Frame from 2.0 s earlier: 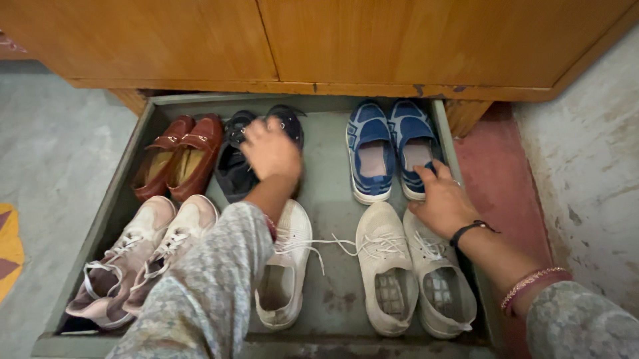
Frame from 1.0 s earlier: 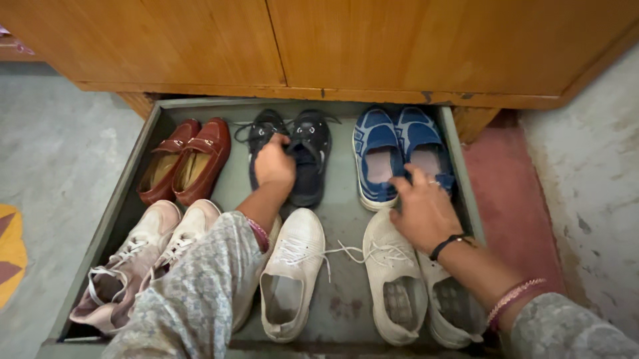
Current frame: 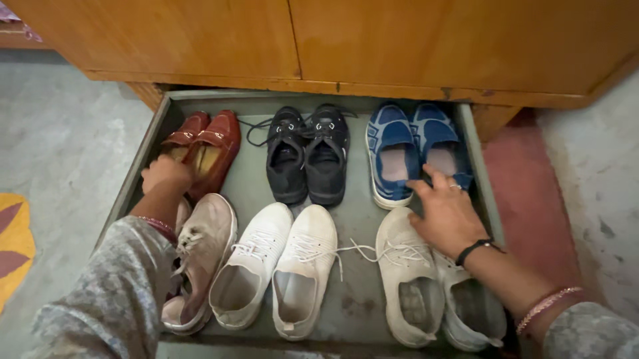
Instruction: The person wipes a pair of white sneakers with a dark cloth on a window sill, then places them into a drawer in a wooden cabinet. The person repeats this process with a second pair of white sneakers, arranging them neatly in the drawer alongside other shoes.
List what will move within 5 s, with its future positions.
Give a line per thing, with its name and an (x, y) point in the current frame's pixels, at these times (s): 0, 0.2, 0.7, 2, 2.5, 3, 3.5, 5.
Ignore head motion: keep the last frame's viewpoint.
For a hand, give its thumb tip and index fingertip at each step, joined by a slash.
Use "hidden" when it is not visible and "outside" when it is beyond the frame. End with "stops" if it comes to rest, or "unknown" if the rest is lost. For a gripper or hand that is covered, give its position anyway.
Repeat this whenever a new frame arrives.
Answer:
pair of brown loafers: (198, 152) (190, 152) (191, 146) (163, 200) stops
white lace-up sneaker: (305, 270) (305, 270) (305, 270) (305, 270) (305, 270) (305, 270) (305, 270) (294, 300)
off-white sneaker with grid insole: (410, 276) (410, 276) (410, 276) (410, 276) (399, 293) (388, 297) (385, 293) (390, 297)
off-white sneaker with grid insole: (470, 292) (470, 292) (470, 292) (454, 319) (453, 305) (439, 297) (433, 291) (448, 313)
left hand: (193, 162)/(170, 162) (182, 175)/(169, 175) (180, 163)/(173, 162) (332, 215)/(338, 200) (393, 304)/(423, 289) (397, 304)/(411, 279) (392, 324)/(392, 260) (328, 287)/(333, 251)
right hand: (412, 218)/(411, 183) (404, 212)/(403, 176) (397, 213)/(395, 171) (455, 284)/(442, 240) (455, 305)/(448, 266) (441, 286)/(429, 259) (441, 262)/(437, 243) (418, 290)/(395, 250)

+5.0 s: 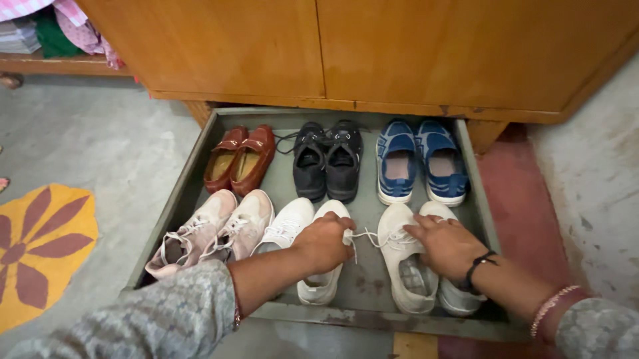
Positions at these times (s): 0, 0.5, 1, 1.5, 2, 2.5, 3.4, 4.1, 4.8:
white lace-up sneaker: (324, 254) (318, 238) (317, 234) (315, 222) stops
off-white sneaker with grid insole: (407, 257) (407, 257) (407, 257) (407, 257) (407, 257) (392, 248) (403, 259) (402, 248) (400, 244)
off-white sneaker with grid insole: (451, 259) (443, 248) (436, 243) (435, 238) (443, 237) stops
left hand: (350, 253)/(352, 226) (328, 244)/(328, 220) (328, 244)/(336, 229) (360, 257)/(365, 241) (375, 249)/(376, 245) (370, 239)/(368, 234) (382, 229)/(371, 231) (394, 213)/(404, 218) (393, 229)/(396, 226)
right hand: (426, 256)/(405, 225) (436, 255)/(405, 233) (440, 256)/(446, 238) (443, 274)/(456, 272) (405, 253)/(405, 231) (389, 220)/(393, 218) (436, 186)/(434, 182) (413, 171)/(407, 172) (406, 216)/(399, 209)

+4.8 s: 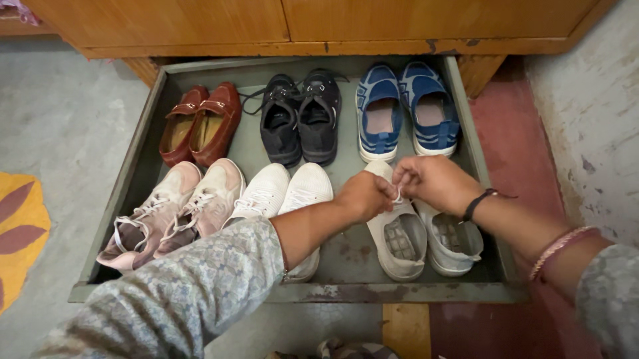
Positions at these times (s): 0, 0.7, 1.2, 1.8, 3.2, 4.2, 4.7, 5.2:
white lace-up sneaker: (304, 204) (304, 204) (304, 204) (304, 204) (304, 204) (302, 211) (311, 203) (318, 205)
off-white sneaker with grid insole: (395, 222) (391, 218) (389, 215) (388, 211) (387, 204) (390, 205) (398, 199) (404, 202)
off-white sneaker with grid insole: (447, 225) (447, 225) (447, 225) (447, 225) (447, 225) (447, 225) (447, 225) (440, 203)
left hand: (390, 204)/(393, 201) (352, 195)/(365, 194) (386, 191)/(391, 191) (389, 188)/(389, 191) (388, 194)/(389, 189) (324, 203)/(316, 193) (274, 185)/(278, 181) (309, 193)/(316, 191)
right hand: (404, 190)/(397, 183) (432, 176)/(439, 173) (395, 188)/(391, 195) (398, 183)/(394, 185) (411, 161)/(414, 167) (354, 196)/(348, 182) (397, 178)/(399, 160) (395, 184)/(397, 156)

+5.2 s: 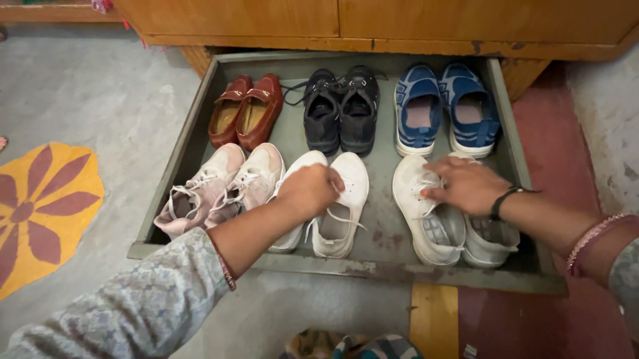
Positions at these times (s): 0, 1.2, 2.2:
off-white sneaker with grid insole: (481, 214) (498, 229) (504, 225)
left hand: (333, 193)/(339, 191) (351, 221)/(338, 192) (337, 236)/(340, 202)
right hand: (420, 192)/(423, 163) (421, 206)/(436, 173) (434, 192)/(440, 163)

